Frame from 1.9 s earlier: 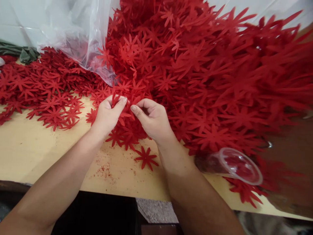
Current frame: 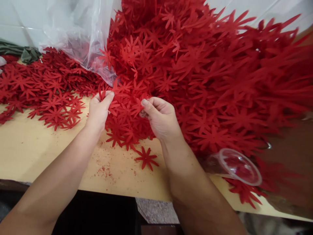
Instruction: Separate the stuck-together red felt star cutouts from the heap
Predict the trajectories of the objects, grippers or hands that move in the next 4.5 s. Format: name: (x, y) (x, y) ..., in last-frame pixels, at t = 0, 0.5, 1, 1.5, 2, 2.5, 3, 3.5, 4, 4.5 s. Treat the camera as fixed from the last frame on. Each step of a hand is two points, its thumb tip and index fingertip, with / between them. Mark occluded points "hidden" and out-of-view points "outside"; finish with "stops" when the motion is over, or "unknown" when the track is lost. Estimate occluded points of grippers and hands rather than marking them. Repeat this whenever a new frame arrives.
stack of red felt star cutouts: (107, 100) (117, 104) (126, 108) (129, 112) (113, 101) (118, 102) (127, 108) (126, 107) (125, 107) (110, 96)
left hand: (115, 91)/(111, 94) (121, 94)/(123, 95) (138, 106)/(137, 106) (139, 107)/(134, 112) (117, 94)/(116, 97) (127, 98)/(128, 97) (137, 108)/(137, 110) (135, 107)/(133, 110) (132, 105)/(132, 110) (110, 90)/(108, 93)
right hand: (142, 100)/(145, 112) (139, 102)/(143, 111) (140, 100)/(141, 111) (139, 102)/(143, 113) (139, 103)/(141, 113) (141, 100)/(144, 112) (140, 103)/(145, 113) (140, 102)/(141, 116) (133, 106)/(136, 117) (142, 102)/(143, 110)

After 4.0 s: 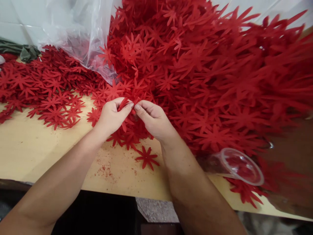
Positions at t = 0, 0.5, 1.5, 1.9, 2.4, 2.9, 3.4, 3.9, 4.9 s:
stack of red felt star cutouts: (126, 106) (110, 95) (118, 98) (126, 103) (125, 102) (127, 102) (119, 97) (120, 100) (130, 106)
left hand: (133, 104)/(132, 109) (111, 89)/(108, 92) (121, 88)/(131, 100) (129, 97)/(131, 99) (134, 105)/(135, 97) (134, 100)/(134, 98) (123, 96)/(119, 100) (127, 96)/(127, 94) (130, 107)/(131, 107)
right hand: (134, 105)/(137, 116) (143, 100)/(144, 109) (126, 108)/(128, 108) (137, 102)/(141, 106) (138, 100)/(137, 107) (140, 96)/(139, 106) (152, 93)/(150, 104) (120, 111)/(125, 113) (132, 103)/(134, 108)

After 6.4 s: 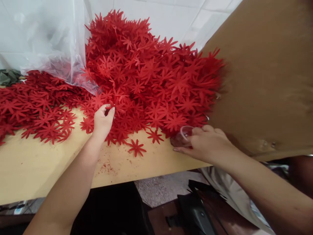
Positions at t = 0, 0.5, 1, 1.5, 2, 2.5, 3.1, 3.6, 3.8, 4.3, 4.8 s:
stack of red felt star cutouts: (113, 108) (122, 109) (120, 107) (105, 106) (121, 113) (123, 109) (107, 105) (115, 106) (116, 106) (118, 107) (127, 111)
red felt star cutout: hidden hidden hidden hidden hidden hidden (122, 110) (127, 109) (128, 109) (133, 105) hidden
left hand: (114, 108)/(113, 108) (121, 110)/(120, 108) (117, 110)/(116, 107) (109, 106)/(109, 108) (123, 115)/(124, 114) (125, 113)/(122, 109) (106, 105)/(106, 108) (113, 107)/(113, 110) (113, 107)/(113, 110) (115, 107)/(115, 110) (125, 112)/(125, 113)
right hand: (175, 148)/(187, 145) (144, 118)/(143, 113) (120, 106)/(126, 115) (129, 104)/(129, 111) (122, 111)/(122, 114) (126, 107)/(131, 117) (123, 111)/(127, 115) (126, 111)/(131, 107) (126, 109)/(130, 107) (131, 103)/(134, 112) (126, 108)/(126, 115)

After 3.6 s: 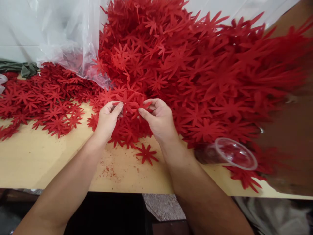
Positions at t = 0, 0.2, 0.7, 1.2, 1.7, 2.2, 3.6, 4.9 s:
stack of red felt star cutouts: (125, 103) (126, 103) (129, 104) (139, 109) (134, 108) (126, 102) (129, 109) (122, 102)
red felt star cutout: (139, 108) (141, 107) (148, 104) hidden hidden hidden hidden hidden
left hand: (123, 103)/(123, 108) (123, 104)/(123, 107) (126, 104)/(125, 108) (137, 111)/(136, 112) (133, 109)/(133, 110) (123, 103)/(122, 104) (128, 108)/(125, 111) (123, 105)/(119, 107)
right hand: (138, 109)/(145, 105) (139, 107)/(144, 105) (145, 101)/(149, 112) (138, 106)/(138, 115) (134, 111)/(135, 110) (139, 106)/(136, 104) (132, 111)/(136, 116) (146, 101)/(148, 103)

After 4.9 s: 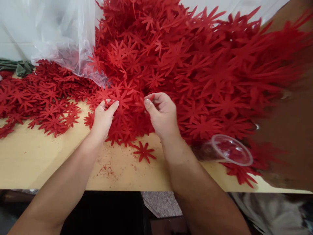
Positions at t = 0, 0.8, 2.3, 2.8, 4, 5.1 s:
stack of red felt star cutouts: (119, 101) (133, 106) (112, 93) (128, 112) (155, 95) (140, 105)
left hand: (119, 103)/(116, 105) (136, 109)/(133, 108) (116, 94)/(114, 103) (123, 94)/(135, 115) (96, 84)/(136, 89) (101, 87)/(125, 93)
right hand: (142, 99)/(144, 101) (137, 101)/(144, 115) (147, 97)/(153, 99) (133, 105)/(130, 111) (151, 97)/(151, 98) (141, 101)/(146, 117)

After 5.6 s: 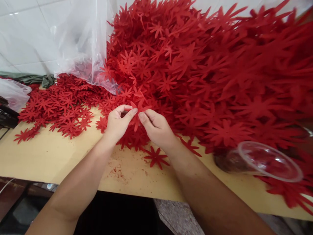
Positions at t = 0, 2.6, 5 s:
right hand: (139, 113)/(145, 124) (142, 123)/(141, 146) (152, 108)/(126, 104)

